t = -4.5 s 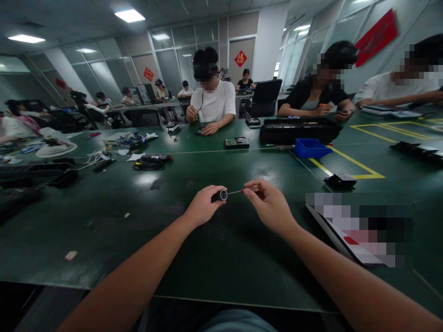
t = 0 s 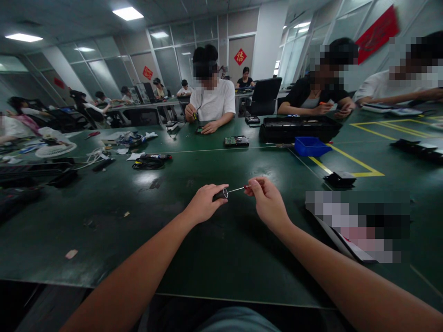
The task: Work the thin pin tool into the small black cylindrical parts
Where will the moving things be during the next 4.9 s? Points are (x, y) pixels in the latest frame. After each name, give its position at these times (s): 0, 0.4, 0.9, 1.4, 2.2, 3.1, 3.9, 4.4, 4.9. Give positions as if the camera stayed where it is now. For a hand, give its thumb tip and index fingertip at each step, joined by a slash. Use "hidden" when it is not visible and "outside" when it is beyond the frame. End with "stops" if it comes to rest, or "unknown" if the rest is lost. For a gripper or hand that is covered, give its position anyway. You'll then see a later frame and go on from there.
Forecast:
thin pin tool with red handle: (244, 188) (245, 187) (244, 190) (246, 188) (244, 189) (241, 193) (238, 197) stops
black cylindrical part with silver rim: (221, 194) (220, 195) (221, 197) (214, 187) (220, 200) (92, 196) hidden hidden (104, 182)
left hand: (226, 200)/(229, 186) (224, 200)/(228, 185) (224, 201)/(230, 188) (220, 191)/(219, 180) (226, 201)/(227, 202) (91, 189)/(98, 185) unknown
right hand: (251, 181)/(248, 183) (252, 181)/(249, 184) (249, 183)/(246, 186) (251, 182)/(248, 185) (250, 183)/(247, 186) (245, 186)/(242, 189) (243, 189)/(240, 192) stops

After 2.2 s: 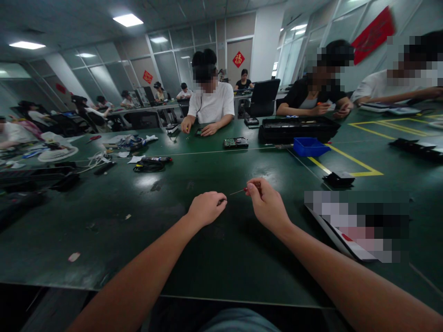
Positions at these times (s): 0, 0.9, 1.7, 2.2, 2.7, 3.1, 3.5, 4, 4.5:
thin pin tool with red handle: (244, 190) (241, 194) (238, 198) (237, 198) (238, 199) (238, 198) (238, 198) (237, 198) (243, 188)
black cylindrical part with silver rim: (220, 201) (95, 199) hidden hidden (106, 185) (167, 172) (221, 192) (223, 198) (220, 193)
left hand: (227, 203)/(227, 203) (94, 192)/(101, 189) unknown
right hand: (249, 184)/(246, 187) (245, 188)/(242, 190) (243, 190)/(240, 193) (242, 190)/(239, 194) (242, 190)/(239, 194) (243, 190)/(240, 194) (243, 189)/(240, 193) (242, 191)/(238, 194) (253, 181)/(250, 182)

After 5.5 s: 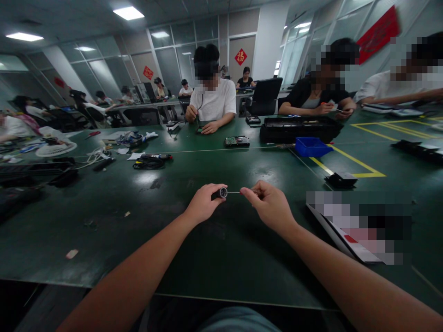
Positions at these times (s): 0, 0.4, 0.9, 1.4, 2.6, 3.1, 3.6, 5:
right hand: (242, 189)/(253, 200) (244, 192)/(243, 190) (248, 187)/(243, 188) (249, 182)/(246, 184) (252, 179)/(249, 184) (249, 185)/(244, 191) (253, 179)/(249, 185) (249, 184)/(245, 187)

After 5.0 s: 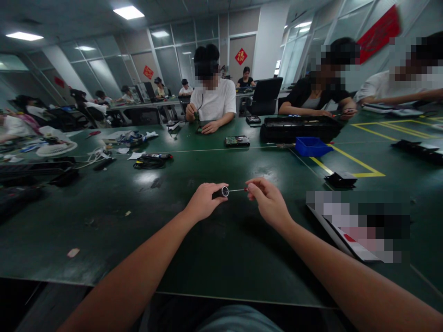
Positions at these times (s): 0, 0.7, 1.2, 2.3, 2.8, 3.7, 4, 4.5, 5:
right hand: (249, 184)/(245, 187) (251, 182)/(249, 183) (262, 175)/(258, 182) (251, 180)/(246, 189) (250, 182)/(248, 181) (253, 178)/(249, 182) (247, 181)/(250, 191) (252, 182)/(246, 184) (254, 177)/(250, 181)

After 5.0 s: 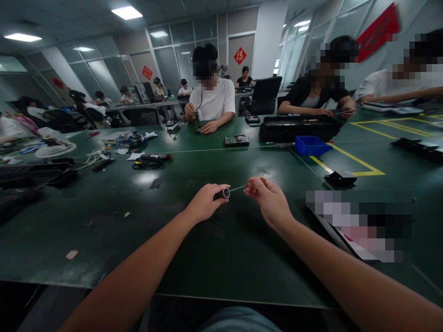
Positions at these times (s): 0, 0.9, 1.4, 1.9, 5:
thin pin tool with red handle: (244, 186) (246, 188) (251, 183) (253, 181) (244, 191)
black cylindrical part with silver rim: (223, 194) (223, 194) (214, 181) (231, 200) hidden
left hand: (227, 199)/(231, 186) (225, 200)/(229, 189) (223, 182)/(222, 179) (238, 205)/(237, 200) unknown

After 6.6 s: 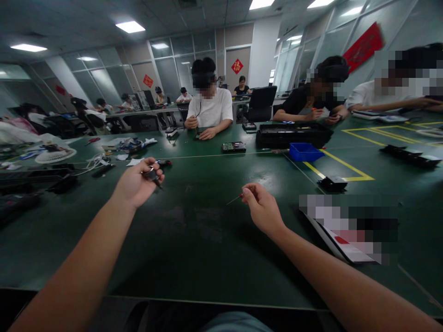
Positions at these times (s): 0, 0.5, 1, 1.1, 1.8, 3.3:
black cylindrical part with silver rim: (152, 175) (219, 192) (221, 202) (220, 200) (220, 197) (220, 196)
left hand: (152, 172)/(152, 162) (223, 204)/(230, 188) (221, 206)/(231, 198) (221, 205)/(228, 195) (223, 202)/(227, 191) (224, 203)/(228, 191)
right hand: (244, 189)/(242, 192) (242, 190)/(240, 194) (239, 191)/(241, 199) (243, 188)/(241, 191) (249, 185)/(246, 184) (245, 185)/(250, 200)

